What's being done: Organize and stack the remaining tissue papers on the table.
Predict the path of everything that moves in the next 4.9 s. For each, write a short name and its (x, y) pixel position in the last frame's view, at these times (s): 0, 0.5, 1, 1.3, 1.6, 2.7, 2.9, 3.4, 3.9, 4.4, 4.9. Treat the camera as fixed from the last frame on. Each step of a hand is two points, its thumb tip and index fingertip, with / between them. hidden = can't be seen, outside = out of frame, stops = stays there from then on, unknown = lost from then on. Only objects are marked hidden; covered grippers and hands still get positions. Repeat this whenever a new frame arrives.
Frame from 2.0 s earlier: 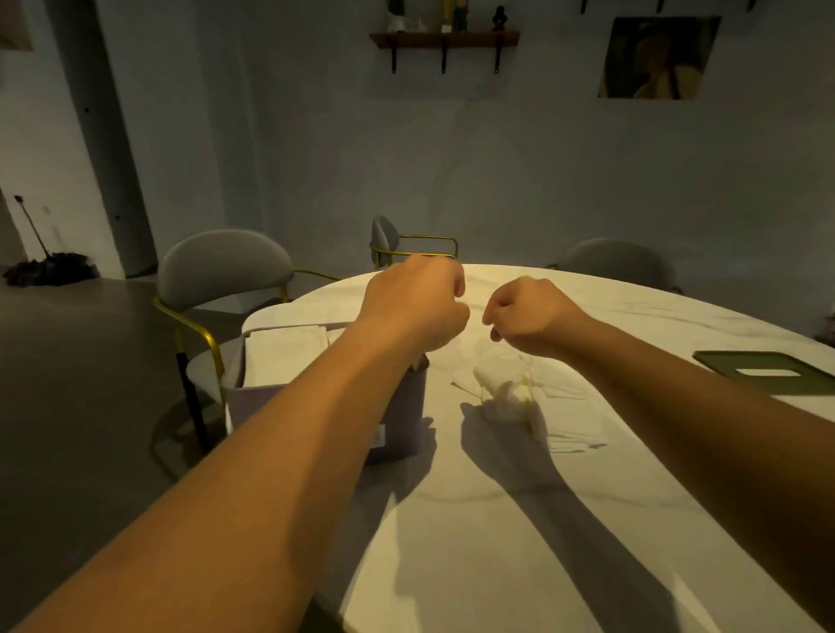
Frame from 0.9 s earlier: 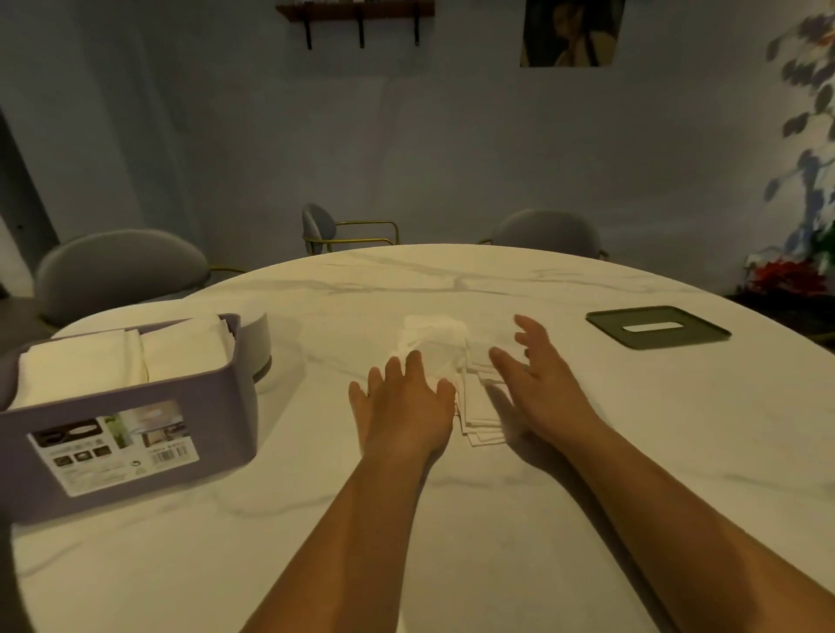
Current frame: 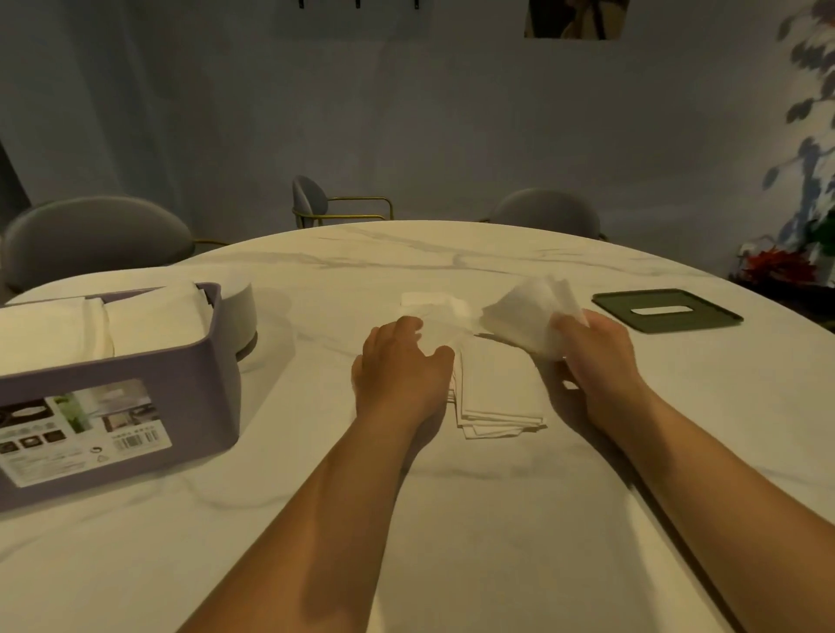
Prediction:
stack of white tissues: (532, 315) (506, 277) (457, 332) (426, 332) (387, 333) (395, 333) (396, 332) (458, 348) (456, 353) (378, 343) (379, 342)
folded white tissue: (500, 381) (500, 381) (500, 381) (500, 381) (500, 381) (504, 363) (524, 327) (585, 302) (454, 346) hidden hidden
folded white tissue: hidden hidden hidden hidden hidden hidden (508, 386) (508, 386) (508, 386) (508, 386) (506, 365)
left hand: (439, 341)/(421, 315) (437, 280)/(467, 294) (434, 301)/(460, 299) (360, 298)/(422, 288) (330, 302)/(382, 292) (348, 297)/(394, 300) (351, 294)/(392, 295) (429, 291)/(464, 307) (427, 290)/(476, 303) (327, 294)/(395, 308) (338, 296)/(399, 311)
right hand: (548, 326)/(538, 328) (512, 286)/(514, 274) (474, 313)/(458, 312) (484, 305)/(477, 299) (471, 402)/(462, 360) (509, 352)/(497, 363) (539, 321)/(530, 326) (575, 303)/(579, 306) (457, 336)/(448, 325) (486, 409)/(475, 363) (508, 356)/(504, 360)

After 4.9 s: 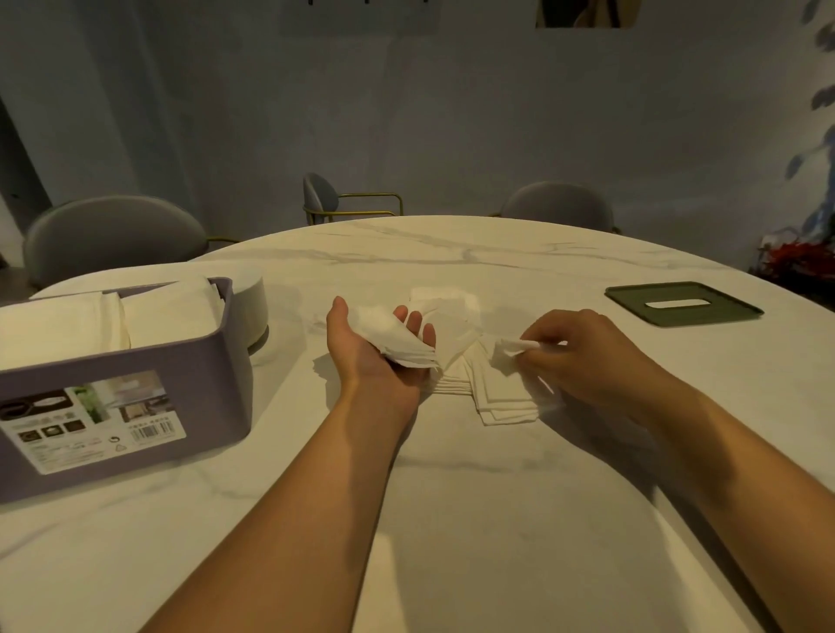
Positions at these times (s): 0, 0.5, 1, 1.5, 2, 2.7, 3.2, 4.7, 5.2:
stack of white tissues: (389, 337) (409, 326) (471, 349) (396, 330) (402, 333) (421, 327) (435, 325) (406, 333) (414, 330)
folded white tissue: (514, 356) (569, 319) (476, 321) hidden hidden hidden hidden hidden hidden
folded white tissue: hidden (508, 379) (508, 379) (508, 379) (506, 383) (523, 331) (555, 323) hidden hidden
folded white tissue: hidden hidden hidden hidden hidden hidden (516, 390) (494, 380) (522, 334)
left hand: (346, 289)/(406, 304) (375, 278)/(416, 288) (439, 280)/(496, 298) (350, 280)/(402, 294) (367, 283)/(409, 298) (395, 276)/(425, 287) (412, 271)/(442, 281) (385, 283)/(421, 297) (390, 280)/(423, 291)
right hand: (517, 349)/(513, 353) (576, 307)/(573, 325) (485, 328)/(454, 316) (489, 402)/(480, 363) (490, 378)/(482, 358) (534, 312)/(527, 316) (567, 322)/(576, 321) (479, 397)/(481, 382) (551, 301)/(540, 306)

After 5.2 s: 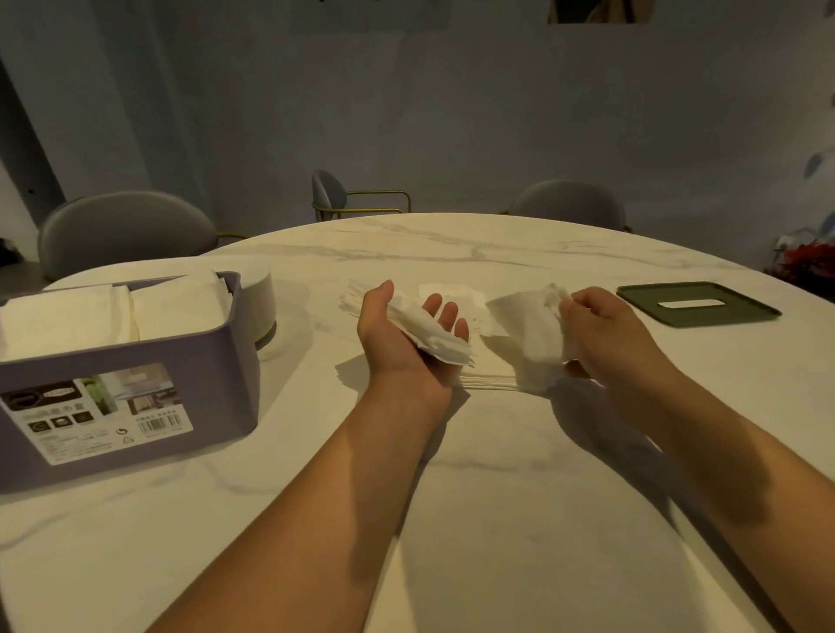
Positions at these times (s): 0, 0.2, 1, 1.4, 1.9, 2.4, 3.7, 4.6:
stack of white tissues: (421, 326) (436, 329) (468, 333) (482, 331) (492, 334) (486, 341) (507, 360) (511, 394)
folded white tissue: (531, 333) (554, 326) (565, 309) (557, 302) (557, 317) (515, 286) hidden hidden
left hand: (399, 276)/(431, 287) (420, 277)/(454, 295) (454, 281)/(485, 291) (475, 274)/(490, 277) (494, 282)/(521, 286) (465, 272)/(502, 288) (470, 386)/(458, 342) (503, 403)/(465, 303)
right hand: (562, 299)/(550, 304) (585, 301)/(564, 325) (578, 296)/(558, 304) (596, 261)/(547, 279) (539, 298)/(536, 311) (521, 284)/(519, 271) (549, 340)/(564, 311) (510, 387)/(548, 305)

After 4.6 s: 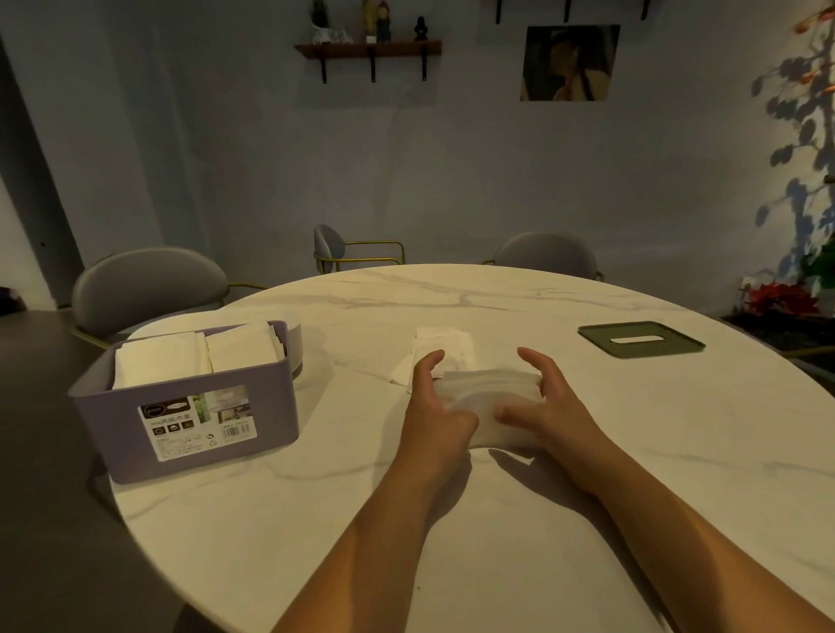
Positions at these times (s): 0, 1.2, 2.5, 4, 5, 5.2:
left hand: (481, 412)/(453, 342) (444, 369)/(455, 375) (479, 409)/(463, 351) (485, 414)/(469, 356) (479, 400)/(467, 356) (489, 415)/(467, 349)
right hand: (487, 402)/(513, 342) (503, 403)/(507, 355) (537, 400)/(535, 403) (511, 405)/(512, 397) (512, 386)/(514, 351) (492, 408)/(511, 342)

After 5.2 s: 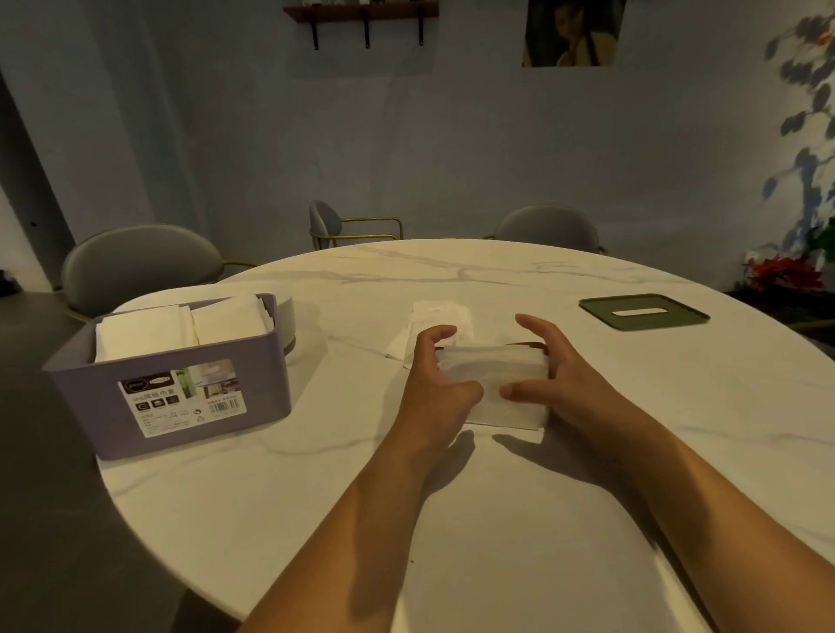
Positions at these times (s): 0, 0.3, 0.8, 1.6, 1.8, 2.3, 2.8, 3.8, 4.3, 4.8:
stack of white tissues: (493, 385) (494, 386) (491, 385) (490, 385) (493, 385) (517, 403) (515, 403) (488, 384) (493, 376) (474, 348)
left hand: (486, 388)/(463, 321) (467, 384)/(454, 326) (458, 383)/(458, 334) (468, 384)/(457, 329) (468, 383)/(452, 329) (489, 394)/(491, 346) (494, 399)/(487, 355) (477, 383)/(458, 322) (477, 378)/(458, 326) (451, 326)/(463, 319)
right hand: (489, 381)/(510, 312) (502, 380)/(523, 312) (535, 352)/(519, 354) (559, 349)/(555, 345) (547, 360)/(541, 357) (564, 343)/(558, 339) (518, 365)/(496, 366) (494, 394)/(495, 351) (508, 349)/(521, 307) (471, 294)/(490, 269)

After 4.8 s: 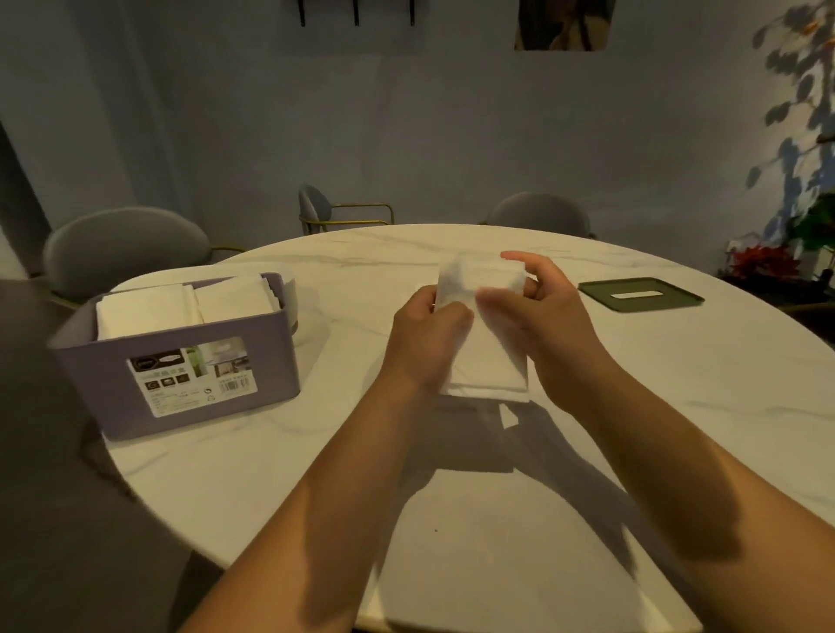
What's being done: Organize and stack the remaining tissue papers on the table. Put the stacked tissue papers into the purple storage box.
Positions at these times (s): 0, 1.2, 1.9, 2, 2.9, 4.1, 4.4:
stack of white tissues: (483, 326) (239, 285) (241, 287) (246, 292) (237, 300) stops
folded white tissue: hidden hidden hidden hidden (419, 324) (409, 312) (402, 311)
left hand: (462, 303)/(474, 296) (204, 288)/(199, 268) (235, 298)/(229, 284) (231, 312)/(239, 298) (415, 340)/(402, 314) (407, 289)/(420, 287) (399, 313)/(413, 288)
right hand: (483, 270)/(502, 246) (239, 275)/(249, 245) (247, 297)/(255, 295) (253, 301)/(264, 300) (435, 346)/(452, 303) (504, 323)/(528, 331) (497, 338)/(510, 347)

